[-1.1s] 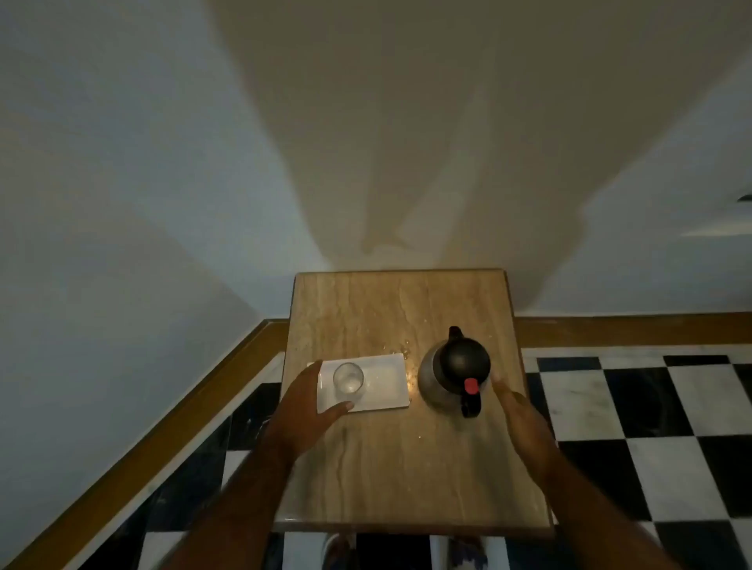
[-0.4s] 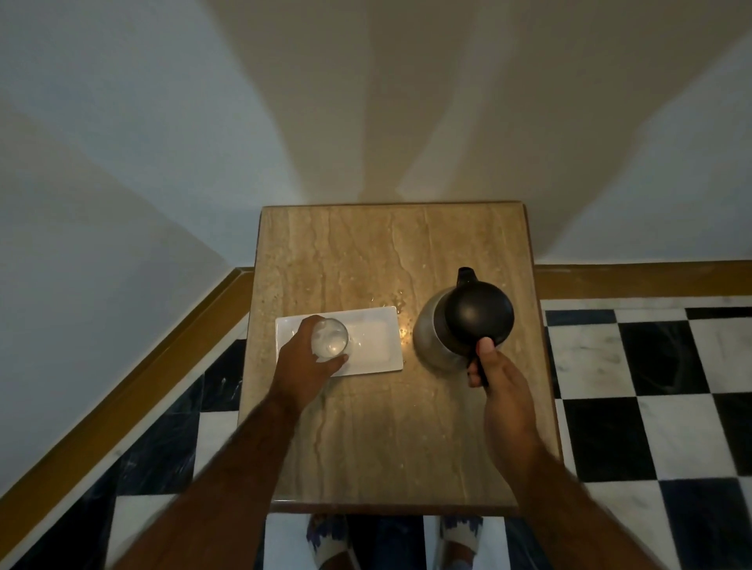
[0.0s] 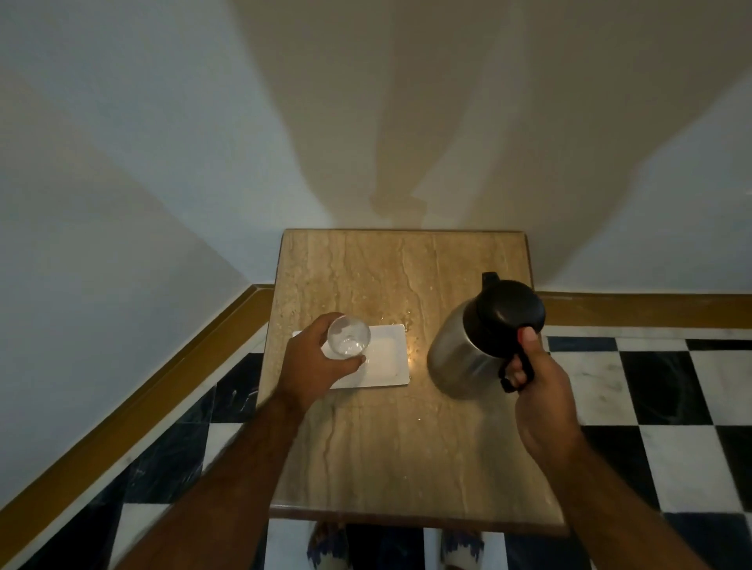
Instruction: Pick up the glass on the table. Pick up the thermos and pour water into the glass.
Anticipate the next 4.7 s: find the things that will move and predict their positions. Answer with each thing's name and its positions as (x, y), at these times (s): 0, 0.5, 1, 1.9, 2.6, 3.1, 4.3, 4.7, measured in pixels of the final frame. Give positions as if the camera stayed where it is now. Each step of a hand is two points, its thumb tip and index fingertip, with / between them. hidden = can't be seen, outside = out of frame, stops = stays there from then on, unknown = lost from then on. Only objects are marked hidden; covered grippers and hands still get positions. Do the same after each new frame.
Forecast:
clear drinking glass: (348, 338) (325, 285) (260, 139) hidden hidden hidden hidden hidden
steel thermos with black lid: (483, 337) (534, 328) hidden hidden hidden hidden hidden hidden
left hand: (368, 354)/(349, 321) (359, 312)/(324, 244) (334, 154)/(253, 3) unknown
right hand: (529, 337)/(508, 352) (598, 248)/(603, 327) unknown

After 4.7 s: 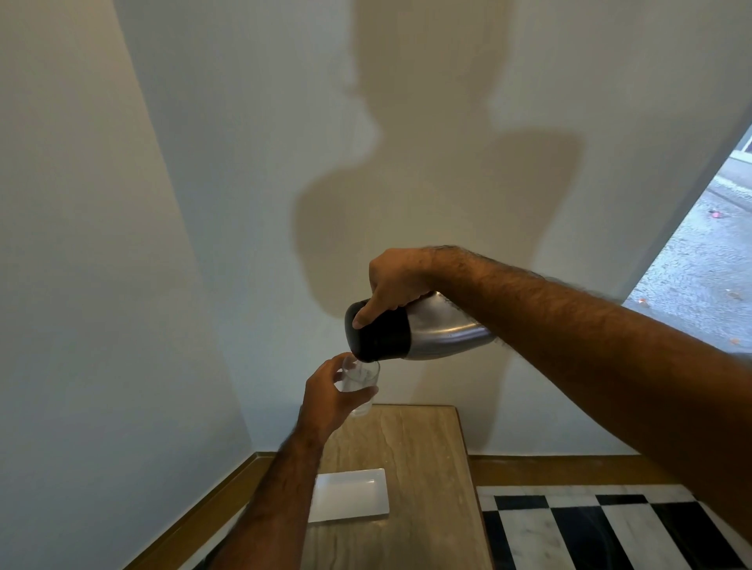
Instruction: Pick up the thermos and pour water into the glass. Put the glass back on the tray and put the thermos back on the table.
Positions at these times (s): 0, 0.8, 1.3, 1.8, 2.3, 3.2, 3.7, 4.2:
clear drinking glass: (360, 384) (358, 387) (361, 390) (357, 390) (351, 417) (349, 478) stops
steel thermos with black lid: (422, 327) (421, 330) (427, 342) (426, 367) (429, 390) (421, 449) (417, 452) (418, 458)
left hand: (373, 380)/(353, 355) (371, 380)/(350, 355) (375, 383)/(355, 359) (373, 392)/(351, 365) (369, 424)/(348, 402) (361, 487)/(348, 468) stops
right hand: (352, 321)/(388, 309) (352, 322)/(387, 313) (365, 321)/(401, 322) (428, 291)/(445, 335) (459, 382)/(448, 401) (443, 453)/(432, 462) (439, 457)/(428, 469) (440, 467)/(428, 481)

